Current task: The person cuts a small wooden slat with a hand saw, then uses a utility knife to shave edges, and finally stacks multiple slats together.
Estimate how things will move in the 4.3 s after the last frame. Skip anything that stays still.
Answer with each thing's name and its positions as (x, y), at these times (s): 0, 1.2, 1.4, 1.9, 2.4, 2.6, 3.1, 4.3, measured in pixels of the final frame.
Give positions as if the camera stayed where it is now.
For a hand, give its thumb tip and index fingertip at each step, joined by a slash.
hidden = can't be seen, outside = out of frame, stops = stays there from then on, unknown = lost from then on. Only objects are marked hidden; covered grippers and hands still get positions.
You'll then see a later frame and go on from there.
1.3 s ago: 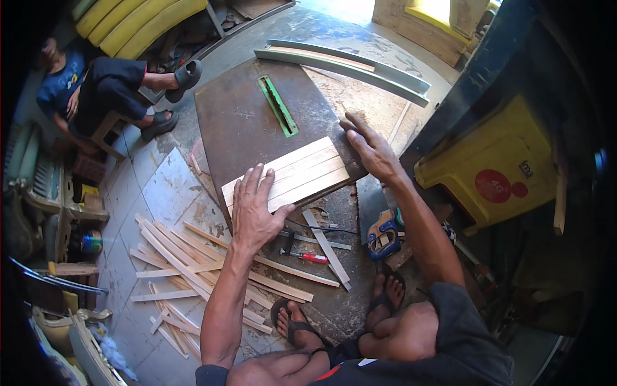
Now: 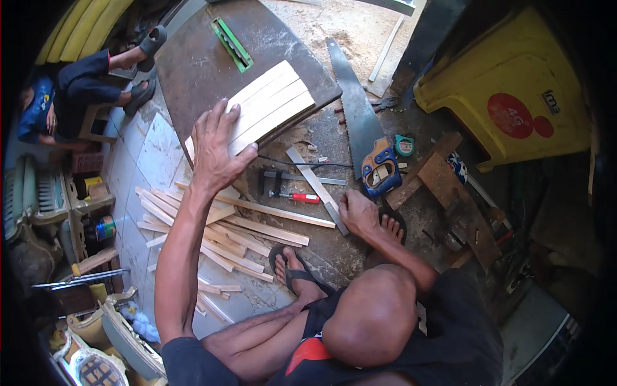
single pale wooden slat: (316, 185) (318, 191) (342, 199) (318, 94) (298, 86) stops
left hand: (250, 149)/(234, 109) (252, 146)/(234, 106) (264, 143)/(239, 99) (295, 118)/(273, 77) (296, 122)/(275, 81) (296, 123)/(277, 80) (295, 123)/(281, 69) (295, 122)/(283, 71)
right hand: (342, 203)/(346, 199) (335, 210)/(345, 200) (361, 220)/(369, 209) (341, 155)/(345, 117) (321, 143)/(323, 113) stops

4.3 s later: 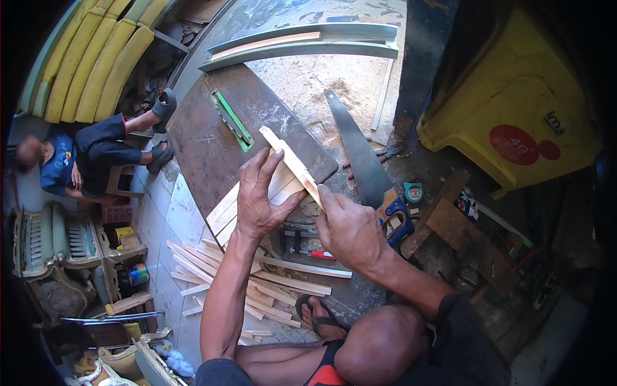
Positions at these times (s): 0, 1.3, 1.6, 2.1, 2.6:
single pale wooden slat: (295, 166) (366, 168) (300, 162) (293, 167) (355, 141)
right hand: (324, 216)/(322, 188) (371, 206)/(377, 180) (330, 207)/(328, 179) (319, 206)/(318, 183) (365, 185)/(371, 164)

